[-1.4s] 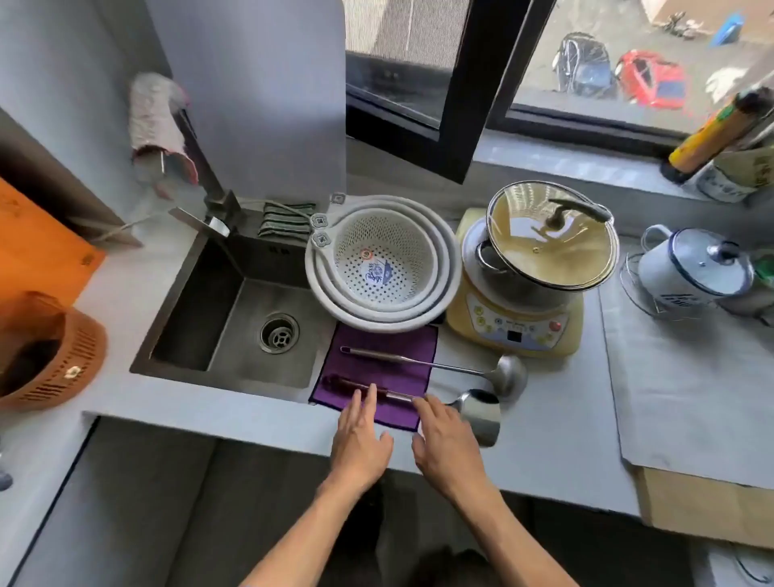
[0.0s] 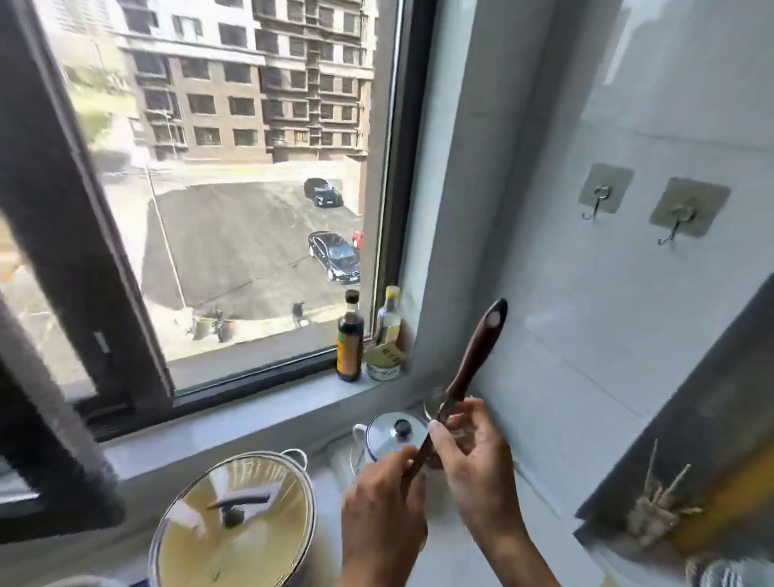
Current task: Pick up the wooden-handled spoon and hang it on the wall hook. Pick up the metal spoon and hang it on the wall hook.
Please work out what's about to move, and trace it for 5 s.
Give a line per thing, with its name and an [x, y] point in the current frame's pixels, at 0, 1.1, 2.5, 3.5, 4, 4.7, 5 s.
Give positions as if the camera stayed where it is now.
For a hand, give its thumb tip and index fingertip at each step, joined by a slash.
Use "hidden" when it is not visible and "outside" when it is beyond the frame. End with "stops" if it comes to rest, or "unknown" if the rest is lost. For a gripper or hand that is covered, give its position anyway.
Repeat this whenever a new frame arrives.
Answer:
wooden-handled spatula spoon: [445, 408] [539, 301] stops
all-metal ladle spoon: hidden hidden hidden outside outside [528, 400] [602, 339]
left hand: [428, 475]/[421, 453] [551, 320]/[545, 311] [414, 556]/[388, 523] outside outside [508, 479]/[512, 460] [569, 417]/[576, 405]
right hand: [432, 424]/[441, 419] [557, 269]/[561, 268] [447, 518]/[440, 493] outside outside [502, 417]/[503, 413] [574, 349]/[576, 341]

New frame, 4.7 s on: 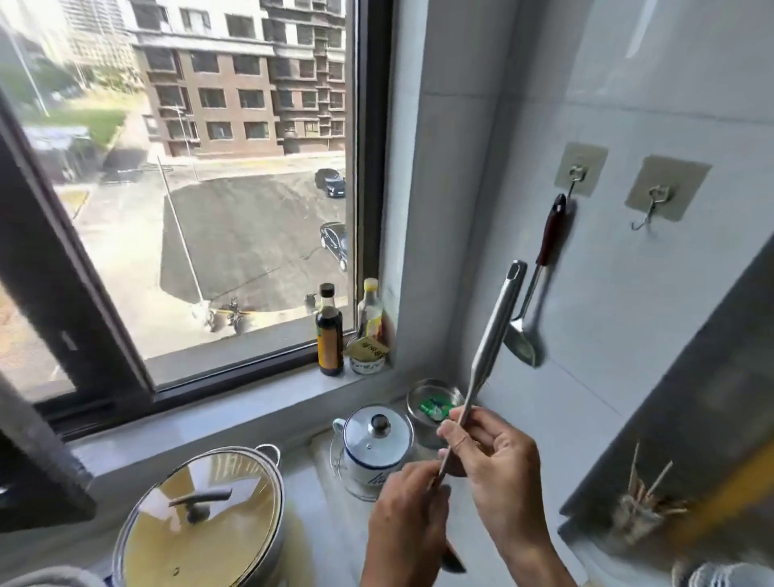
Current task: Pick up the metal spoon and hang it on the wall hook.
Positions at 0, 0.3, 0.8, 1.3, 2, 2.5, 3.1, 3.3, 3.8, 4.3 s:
all-metal ladle spoon: [469, 403] [560, 334] [590, 309] [593, 315] [584, 296] [584, 296] [588, 307] [589, 307] [590, 308] [592, 314]
left hand: [456, 484]/[461, 464] [530, 417]/[537, 405] [557, 383]/[555, 367] [558, 382]/[558, 375] [518, 341]/[529, 304] [512, 352]/[520, 302] [521, 317]/[522, 309] [520, 316]/[522, 310] [507, 341]/[517, 312] [506, 349]/[518, 311]
right hand: [450, 419]/[450, 415] [535, 345]/[535, 337] [575, 305]/[572, 309] [576, 323]/[577, 319] [582, 344]/[564, 325] [590, 359]/[547, 334] [572, 347]/[574, 357] [571, 344]/[572, 355] [559, 343]/[575, 344] [555, 347]/[556, 359]

